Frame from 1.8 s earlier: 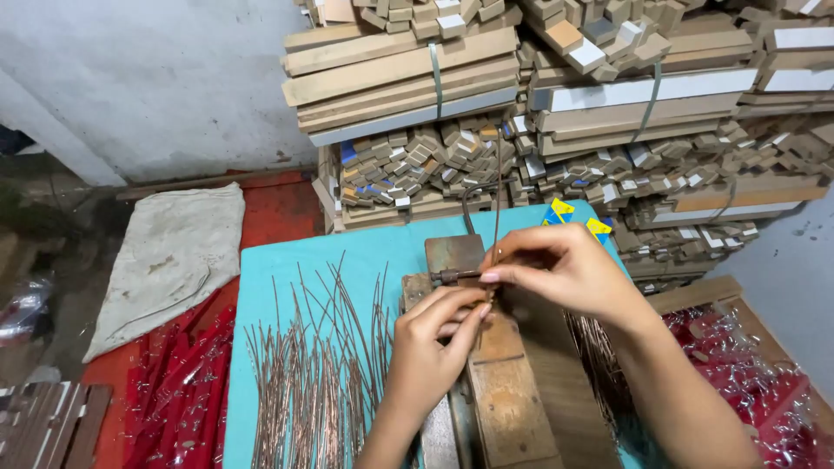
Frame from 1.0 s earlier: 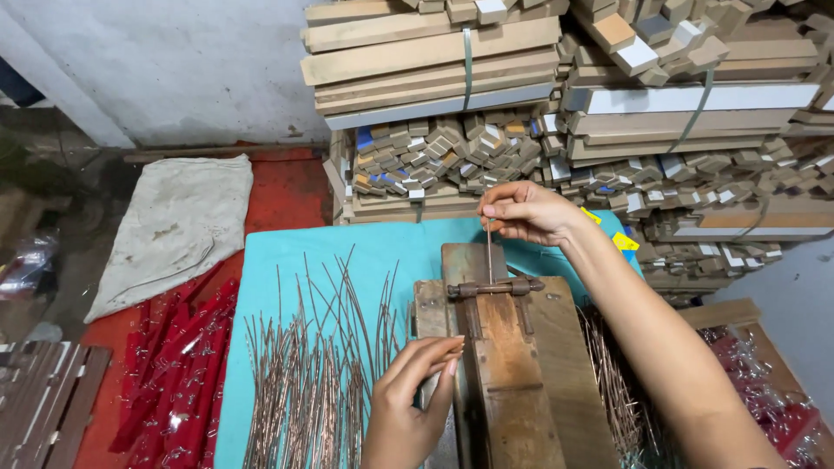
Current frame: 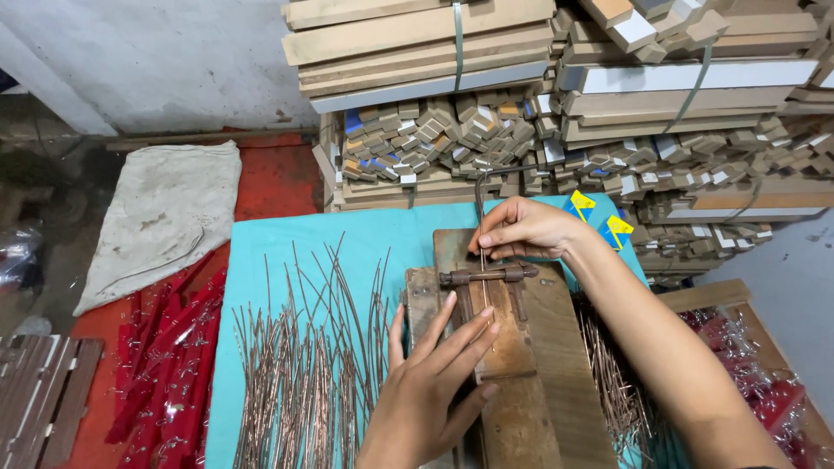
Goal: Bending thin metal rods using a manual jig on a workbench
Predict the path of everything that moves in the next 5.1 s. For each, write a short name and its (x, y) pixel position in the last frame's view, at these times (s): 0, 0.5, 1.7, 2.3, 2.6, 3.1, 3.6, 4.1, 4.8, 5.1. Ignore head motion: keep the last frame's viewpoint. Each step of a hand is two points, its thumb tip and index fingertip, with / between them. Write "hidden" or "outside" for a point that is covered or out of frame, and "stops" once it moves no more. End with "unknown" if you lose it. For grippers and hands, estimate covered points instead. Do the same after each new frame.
bent metal jig lever: (478, 184) (478, 184) (478, 183) (496, 99) (559, 57) (645, 349) (628, 377) (586, 86) (475, 191) (474, 184)
few thin copper rods: (482, 258) (480, 262) (477, 263) (474, 254) (483, 259) (487, 318) (485, 314) (481, 308) (478, 297) (479, 293)
left hand: (493, 382)/(497, 330) (496, 393)/(500, 337) (509, 391)/(506, 319) (509, 386)/(498, 318) (506, 384)/(492, 315) (518, 452)/(476, 332) (518, 431)/(494, 341) (513, 421)/(494, 338) (504, 412)/(488, 338) (504, 408)/(489, 337)
right hand: (482, 244)/(471, 245) (478, 235)/(469, 234) (500, 173)/(497, 204) (482, 87)/(484, 93) (547, 64)/(563, 31) (677, 399)/(680, 411) outside (606, 32)/(650, 113) (464, 186)/(471, 190) (486, 261)/(462, 256)

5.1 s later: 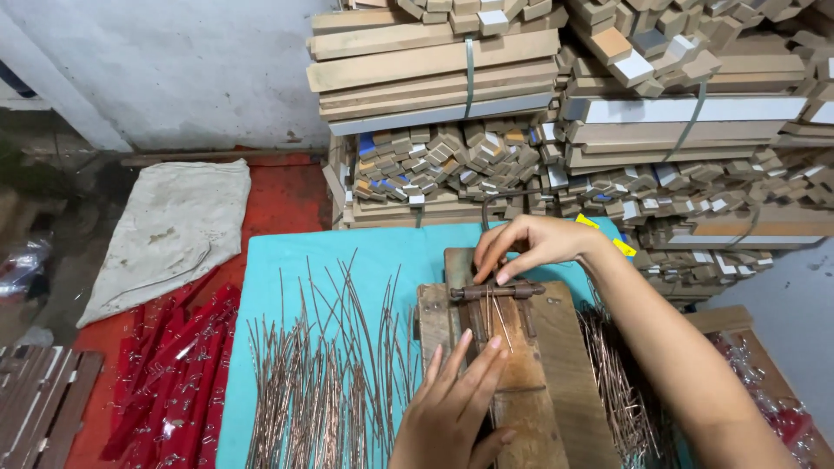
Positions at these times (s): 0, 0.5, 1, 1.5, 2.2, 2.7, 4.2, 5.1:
few thin copper rods: (493, 313) (492, 313) (644, 252) (596, 293) hidden hidden hidden hidden
few thin copper rods: hidden hidden hidden hidden hidden hidden (557, 287) (540, 230)
left hand: (519, 426)/(503, 355) (463, 436)/(448, 373) (344, 452)/(316, 440) (254, 443)/(271, 397) (340, 416)/(314, 410) (332, 411)/(330, 407) (542, 318)/(544, 305) (533, 263)/(535, 254)
right hand: (499, 282)/(476, 276) (496, 269)/(495, 271) (658, 225)/(645, 224) (627, 305)/(611, 300) (644, 378)/(629, 359) (660, 391)/(648, 363) (633, 393)/(614, 360) (541, 232)/(536, 226)

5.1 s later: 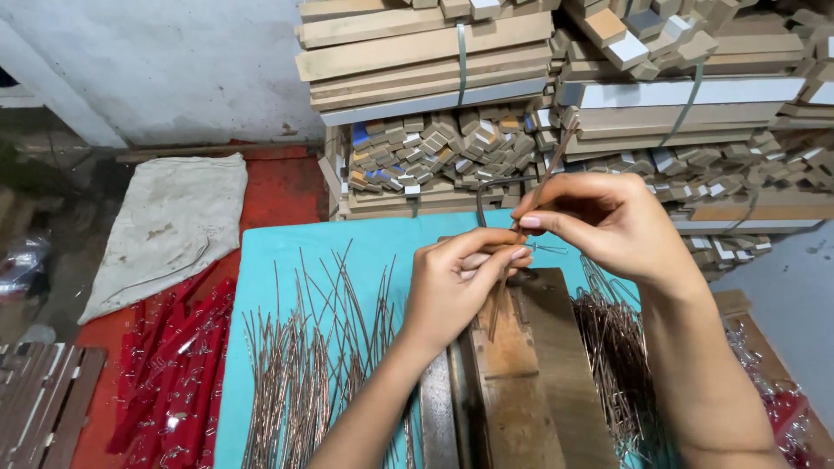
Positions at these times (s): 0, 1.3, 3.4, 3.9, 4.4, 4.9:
bent metal jig lever: (480, 195) (480, 195) hidden (648, 283) (522, 93) (481, 197)
few thin copper rods: (526, 221) (482, 250) (502, 330) (500, 323) stops
left hand: (519, 256)/(522, 246) (453, 379)/(458, 342) (515, 418)/(515, 361) (513, 422)/(531, 365) (533, 428)/(534, 370) (518, 417)/(536, 368)
right hand: (526, 224)/(522, 218) (483, 209)/(477, 209) unknown

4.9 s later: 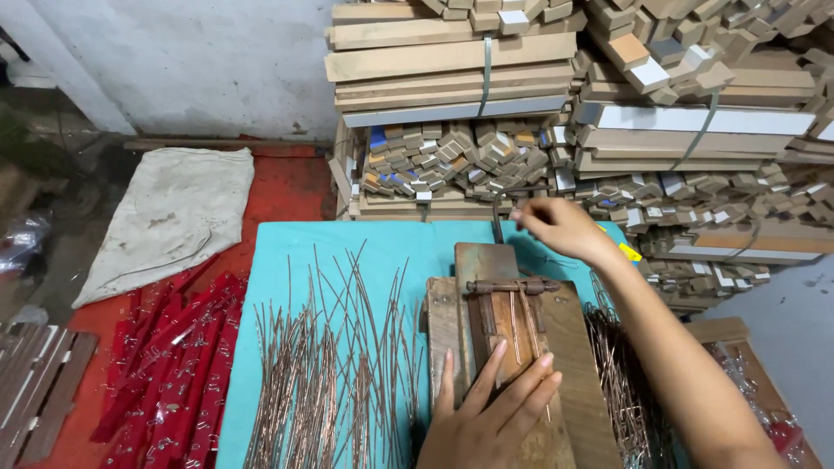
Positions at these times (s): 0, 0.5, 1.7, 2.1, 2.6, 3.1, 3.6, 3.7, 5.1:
few thin copper rods: (520, 326) (535, 325) (613, 336) hidden hidden hidden hidden hidden hidden
few thin copper rods: hidden hidden hidden (314, 384) (402, 333) (697, 282) (678, 246) (695, 233) (553, 215)
left hand: (535, 422)/(556, 374) outside/(488, 403) (320, 436)/(323, 417) (322, 407)/(320, 405) (395, 392)/(415, 389) (604, 342)/(613, 334) (600, 303)/(605, 294) (612, 294)/(616, 281) (503, 311)/(505, 273)
right hand: (512, 223)/(519, 235) (527, 301)/(541, 325) (619, 351)/(623, 372) (632, 351)/(649, 358) (576, 386)/(547, 343) (639, 319)/(618, 324) (620, 289)/(586, 273) (640, 280)/(600, 262) (553, 205)/(542, 198)

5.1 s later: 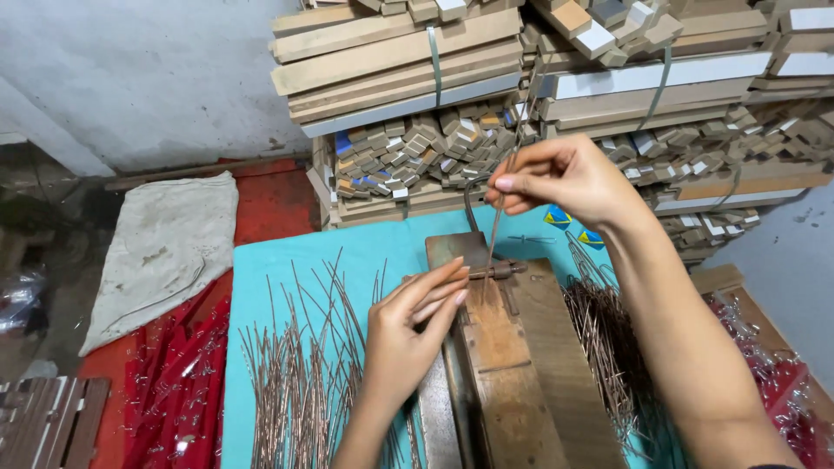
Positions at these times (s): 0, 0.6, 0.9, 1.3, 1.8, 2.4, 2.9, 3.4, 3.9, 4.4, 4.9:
bent metal jig lever: (468, 194) (468, 194) (468, 194) (468, 194) (463, 197) (481, 104) (615, 254) (616, 272) (489, 99) (458, 194) (458, 194)
few thin copper rods: (502, 198) (471, 219) (473, 254) (479, 265) (467, 266) (469, 256) (484, 317) (482, 312) (477, 312) (477, 310) (467, 252)
left hand: (463, 302)/(460, 263) (417, 360)/(421, 326) (466, 386)/(462, 340) (509, 416)/(501, 345) (486, 388)/(500, 342) (527, 437)/(493, 337) (538, 437)/(461, 332) (530, 426)/(497, 339) (525, 424)/(488, 338) (524, 420)/(480, 336) (441, 434)/(410, 364)
right hand: (499, 189)/(490, 182) (464, 199)/(460, 202) (464, 235)/(461, 237) (473, 261)/(462, 259) (461, 184)/(469, 210) (483, 117)/(481, 89) (635, 368)/(674, 351) (696, 398)/(651, 373) (472, 90)/(467, 98) (474, 225)/(455, 218) (482, 220)/(473, 218)

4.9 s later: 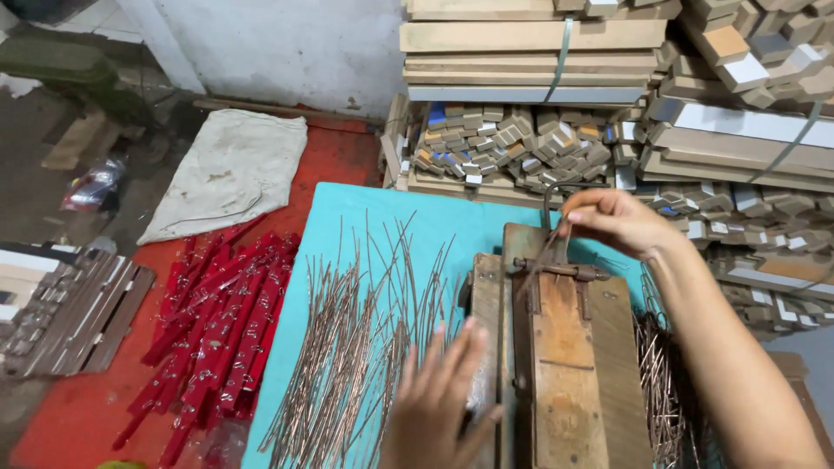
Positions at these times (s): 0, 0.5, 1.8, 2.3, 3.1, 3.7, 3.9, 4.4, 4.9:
few thin copper rods: (547, 250) (687, 324) hidden hidden hidden hidden hidden hidden hidden
few thin copper rods: hidden hidden (400, 325) (554, 304) (722, 274) (719, 279) (722, 287) (712, 291) (722, 284)
left hand: (495, 408)/(478, 334) (382, 383)/(365, 361) (393, 361)/(395, 352) (524, 348)/(525, 345) (400, 349)/(406, 340) (374, 367)/(359, 346) (438, 367)/(429, 334) (608, 348)/(609, 332) (599, 341)/(603, 326)
right hand: (574, 223)/(565, 218) (695, 295)/(673, 286) (652, 402)/(640, 380) (560, 353)/(547, 314) (749, 257)/(753, 263) (699, 285)/(722, 288) (693, 296)/(719, 293) (699, 301)/(712, 288) (675, 307)/(671, 291)

